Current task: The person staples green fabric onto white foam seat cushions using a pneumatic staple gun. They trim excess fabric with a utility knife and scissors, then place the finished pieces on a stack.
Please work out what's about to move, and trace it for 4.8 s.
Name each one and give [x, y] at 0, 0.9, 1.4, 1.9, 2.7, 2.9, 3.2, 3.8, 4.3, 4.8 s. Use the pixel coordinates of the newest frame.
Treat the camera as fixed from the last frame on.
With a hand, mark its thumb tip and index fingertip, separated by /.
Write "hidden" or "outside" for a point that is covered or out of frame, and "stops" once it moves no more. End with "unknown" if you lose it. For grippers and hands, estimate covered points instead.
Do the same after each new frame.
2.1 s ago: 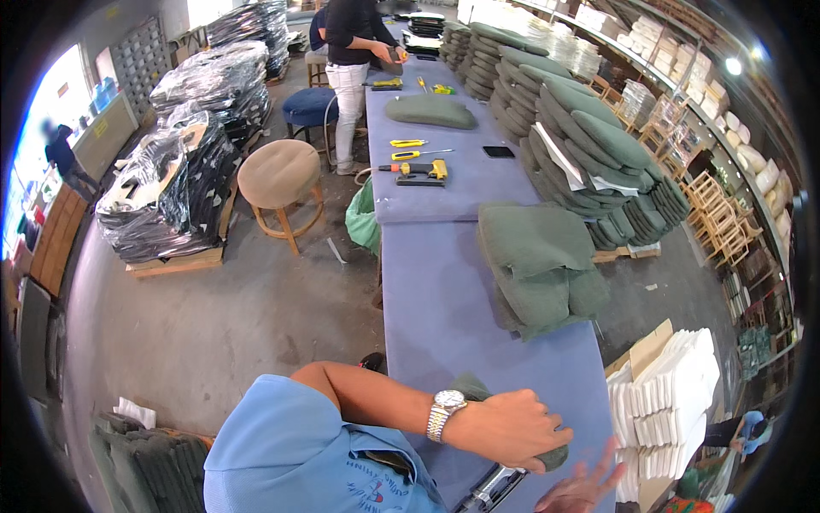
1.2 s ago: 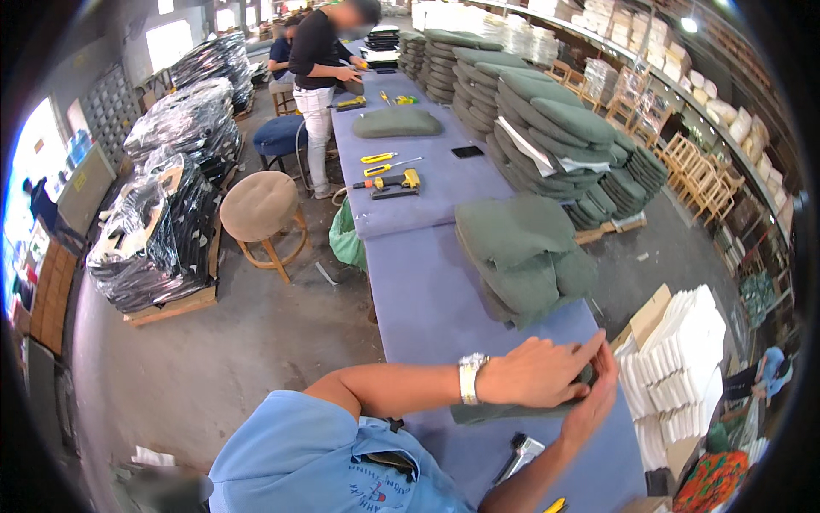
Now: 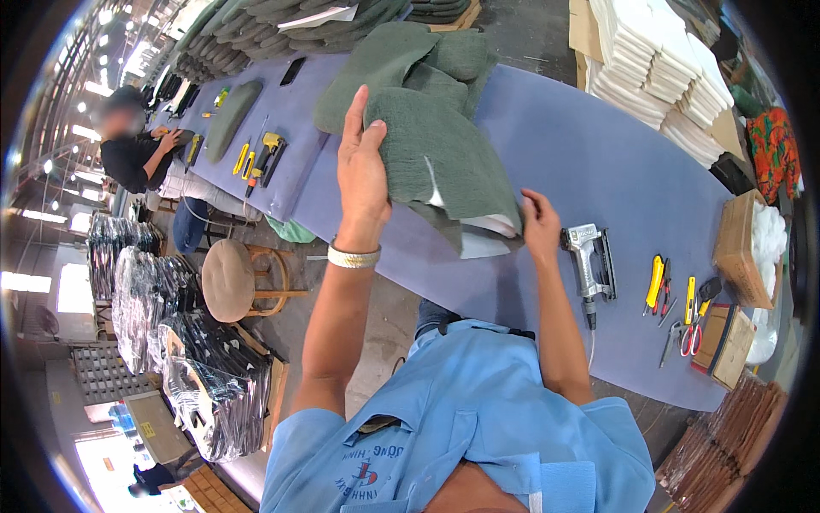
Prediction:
green fabric-covered foam cushion: [442, 167] [504, 169] [436, 220] [444, 215] [425, 217] [417, 218] [419, 209] [410, 200] [423, 201] [421, 198]
left hand: [379, 122]/[370, 89] [431, 94]/[445, 131] [336, 262]/[373, 256] [389, 272]/[416, 257] [383, 268]/[395, 260] [411, 281]/[387, 266] [401, 277]/[387, 256] stops
right hand: [525, 199]/[523, 192] [461, 205]/[476, 211] [401, 266]/[405, 255] [425, 266]/[432, 263] [406, 270]/[414, 261] [404, 256]/[417, 259] [400, 252]/[410, 258] [382, 261]/[390, 259] [399, 268]/[405, 273] [404, 265]/[412, 268]

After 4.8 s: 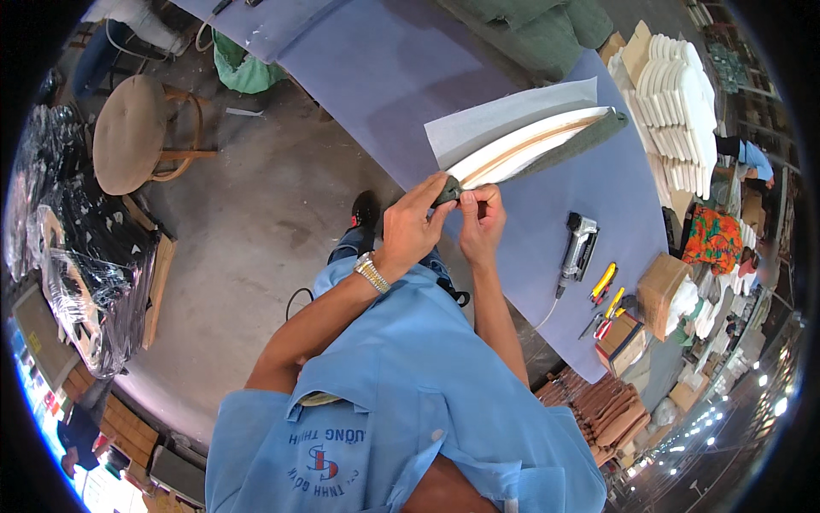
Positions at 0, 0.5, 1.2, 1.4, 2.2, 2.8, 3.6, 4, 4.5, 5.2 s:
green fabric-covered foam cushion: [528, 139] [529, 141] [529, 145] [534, 148] [542, 176] [537, 180] [537, 170] [526, 159] [534, 177] [522, 185]
silver pneumatic staple gun: [578, 249] [578, 249] [573, 230] [575, 227] [509, 251] [504, 257] [507, 280] [571, 252] [586, 274] [586, 274]
left hand: [448, 204]/[442, 175] [453, 196]/[440, 171] [453, 195]/[438, 170] [457, 197]/[442, 173] [457, 220]/[461, 195] [452, 230]/[463, 199] [452, 221]/[449, 188] [453, 211]/[433, 183] [458, 230]/[445, 196] [423, 247]/[418, 213]
right hand: [465, 193]/[467, 198] [458, 194]/[459, 202] [562, 229]/[576, 222] [561, 231]/[583, 222] [487, 269]/[491, 255] [488, 279]/[492, 252] [478, 281]/[486, 260] [558, 250]/[573, 240] [586, 157]/[614, 150] [595, 184]/[594, 183]

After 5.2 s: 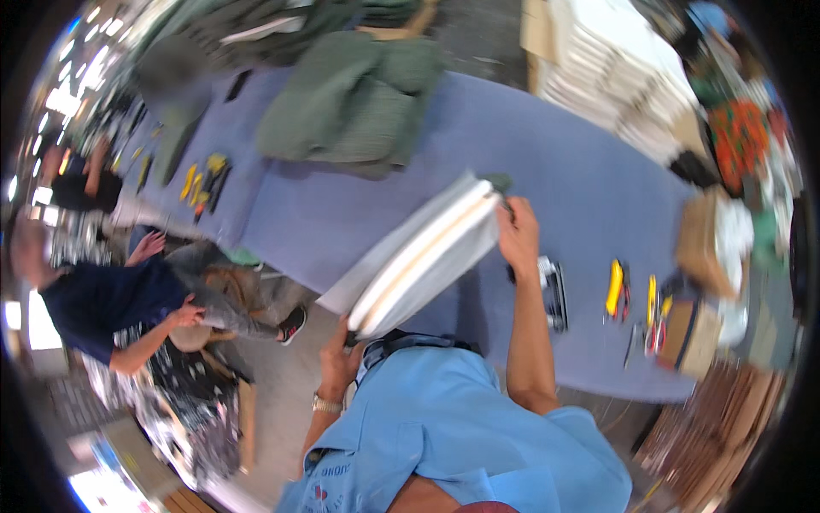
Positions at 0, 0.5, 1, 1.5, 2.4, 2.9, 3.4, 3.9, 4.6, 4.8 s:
green fabric-covered foam cushion: [420, 256] [442, 305] [449, 308] [446, 306] [451, 294] [447, 303] [444, 293] [443, 284] [448, 270] [450, 270]
silver pneumatic staple gun: [552, 292] [552, 292] [552, 292] [552, 292] [552, 292] [552, 292] [552, 292] [536, 293] [538, 300] [537, 303]
left hand: [367, 343]/[351, 317] [335, 357]/[329, 330] [503, 287]/[516, 222] [503, 278]/[516, 225] [544, 241]/[537, 235] [529, 251]/[530, 231] [510, 268]/[514, 236] [513, 276]/[515, 240] [499, 273]/[510, 237] [500, 276]/[512, 240]
right hand: [500, 208]/[504, 207] [516, 256]/[522, 246] [522, 252]/[527, 248] [521, 256]/[523, 243] [536, 265]/[536, 260] [526, 263]/[527, 260] [518, 279]/[511, 272] [519, 306]/[544, 282] [515, 311]/[525, 301] [515, 318]/[525, 304]

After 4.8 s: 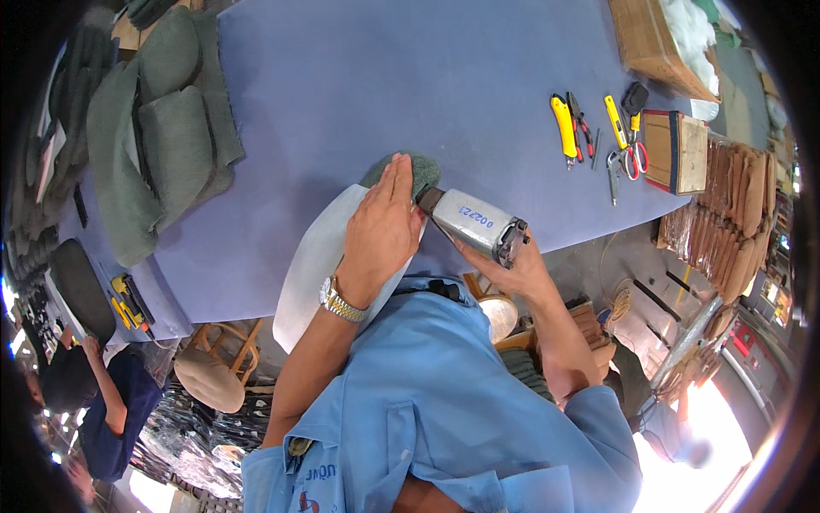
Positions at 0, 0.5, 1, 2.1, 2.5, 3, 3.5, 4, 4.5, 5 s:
green fabric-covered foam cushion: [352, 246] [344, 247] [346, 246] [375, 244] [366, 225] [330, 249] [362, 219] [374, 186] [430, 171] [431, 153]
silver pneumatic staple gun: [474, 223] [467, 236] [460, 234] [512, 161] stops
large yellow utility knife: [562, 127] [562, 127] [562, 127] [562, 127] [562, 127] [562, 127] [562, 127] [562, 127] [558, 116] [624, 43]
left hand: [412, 210]/[401, 158] [404, 208]/[396, 158] [405, 213]/[402, 164] [431, 185]/[422, 164] [375, 134]/[353, 78] [337, 316]/[251, 289] [392, 300]/[328, 266] [346, 98]/[299, 63] [397, 50]/[406, 32] [408, 52]/[404, 42]
right hand: [458, 252]/[461, 224] [454, 254]/[458, 232] [455, 265]/[452, 225] [450, 170]/[424, 159] [430, 126]/[386, 120] [308, 325]/[302, 308] [429, 249]/[411, 233] [547, 128]/[566, 116] [550, 125]/[561, 114] [600, 63]/[605, 43]

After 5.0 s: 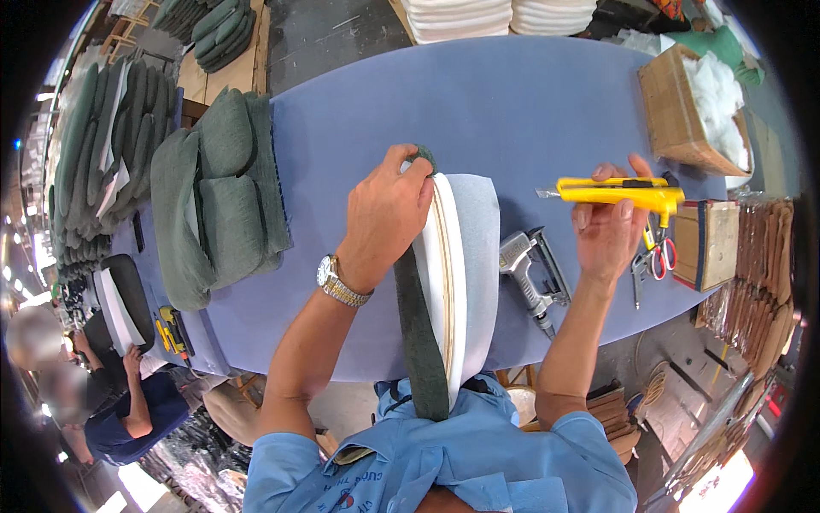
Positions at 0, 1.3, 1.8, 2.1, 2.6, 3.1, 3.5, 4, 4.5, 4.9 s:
green fabric-covered foam cushion: [443, 282] [426, 277] [434, 289] [433, 289] [427, 283] [425, 281] [423, 281] [424, 282] [423, 278] [418, 273]
large yellow utility knife: [615, 194] [496, 207] [599, 223] [617, 224] [577, 214] [477, 223] [469, 223] [464, 233] [461, 246] [467, 231]
left hand: [429, 182]/[426, 170] [402, 191]/[404, 180] [394, 174]/[394, 168] [394, 175]/[392, 170] [396, 180]/[396, 173] [396, 190]/[399, 182] [392, 194]/[397, 184] [390, 192]/[394, 184] [381, 191]/[379, 187] [369, 186]/[368, 178]
right hand: [608, 190]/[620, 158] [466, 196]/[475, 177] [623, 222]/[588, 202] [626, 219]/[609, 202] [565, 207]/[581, 170] [445, 207]/[448, 188] [438, 203]/[438, 188] [435, 210]/[439, 198] [433, 224]/[439, 210] [444, 212]/[447, 197]

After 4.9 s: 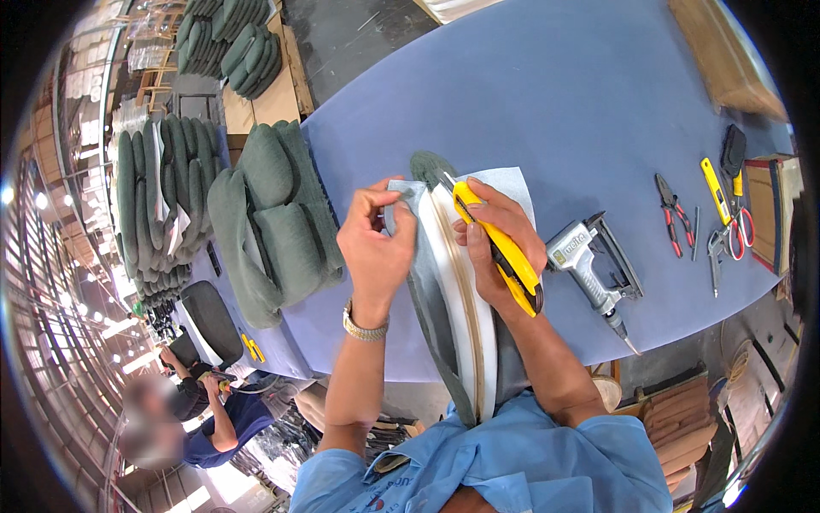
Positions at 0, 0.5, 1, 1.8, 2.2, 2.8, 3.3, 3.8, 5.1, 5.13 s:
green fabric-covered foam cushion: [459, 289] [465, 289] [464, 291] [469, 293] [469, 294] [481, 315] [473, 341] [525, 243] [421, 291] [421, 291]
large yellow utility knife: [497, 245] [493, 245] [485, 248] [484, 245] [483, 248] [595, 181] [627, 223] stops
left hand: [397, 204]/[392, 198] [430, 216]/[428, 214] [428, 214]/[421, 212] [426, 210]/[418, 207] [417, 206]/[409, 201] [411, 252]/[406, 248] [436, 349]/[428, 345] [511, 402]/[512, 404] [448, 446]/[448, 439] [441, 445]/[441, 438]
right hand: [474, 224]/[472, 208] [465, 224]/[466, 211] [457, 224]/[456, 212] [458, 219]/[457, 207] [457, 228]/[460, 213] [600, 195]/[605, 172] [481, 306]/[489, 250] [539, 236]/[543, 194] [459, 351]/[473, 339] [466, 356]/[479, 344]

